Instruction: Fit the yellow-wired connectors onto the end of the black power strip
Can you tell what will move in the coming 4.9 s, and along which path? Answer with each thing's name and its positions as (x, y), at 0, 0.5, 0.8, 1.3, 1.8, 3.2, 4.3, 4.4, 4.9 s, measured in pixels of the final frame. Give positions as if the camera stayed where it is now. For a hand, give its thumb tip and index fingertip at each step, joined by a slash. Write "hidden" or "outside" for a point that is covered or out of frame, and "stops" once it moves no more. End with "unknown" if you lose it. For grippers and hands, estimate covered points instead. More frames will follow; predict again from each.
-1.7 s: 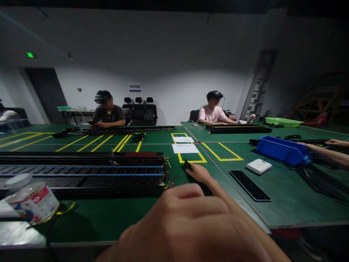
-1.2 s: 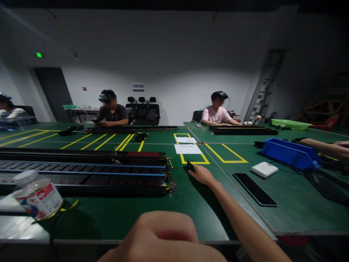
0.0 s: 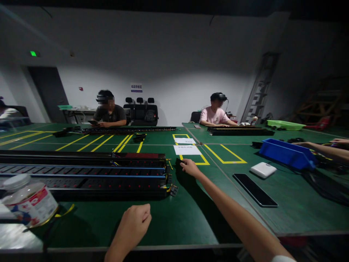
small black plastic end cap: (179, 164) (172, 161) stops
right hand: (181, 164)/(180, 166) (173, 158)/(173, 161) (172, 159)/(170, 161) (169, 161)/(169, 160) (175, 169)/(174, 163) (200, 207)/(197, 206) (201, 207)/(197, 206) (201, 207)/(197, 207) (200, 209)/(193, 202)

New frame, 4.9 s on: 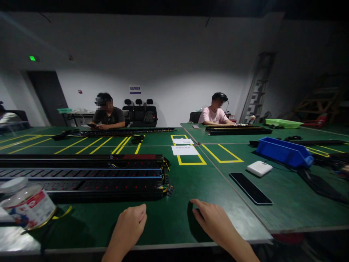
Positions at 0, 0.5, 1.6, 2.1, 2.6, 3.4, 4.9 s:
small black plastic end cap: (166, 162) (166, 162) (166, 162) (166, 162) (166, 162) (166, 160) (181, 178)
black connector block with metal terminals: (170, 190) (170, 189) hidden (197, 188) (207, 195) (179, 179) (179, 179)
right hand: (195, 209)/(190, 202) (171, 188)/(170, 188) (172, 177)/(162, 171) (200, 184)/(192, 181) (215, 197)/(209, 183) (168, 160)/(166, 158) (180, 188)/(175, 171)

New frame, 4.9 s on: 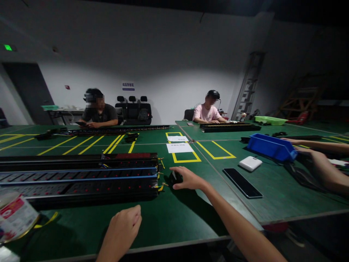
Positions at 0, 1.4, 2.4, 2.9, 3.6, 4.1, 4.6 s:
small black plastic end cap: (176, 176) (175, 173) (180, 177) (180, 170) stops
right hand: (175, 186)/(170, 169) (177, 173)/(174, 169) (177, 188)/(172, 171) (175, 177)/(174, 166) (175, 173)/(176, 167) (176, 175)/(176, 167) (177, 176)/(176, 168)

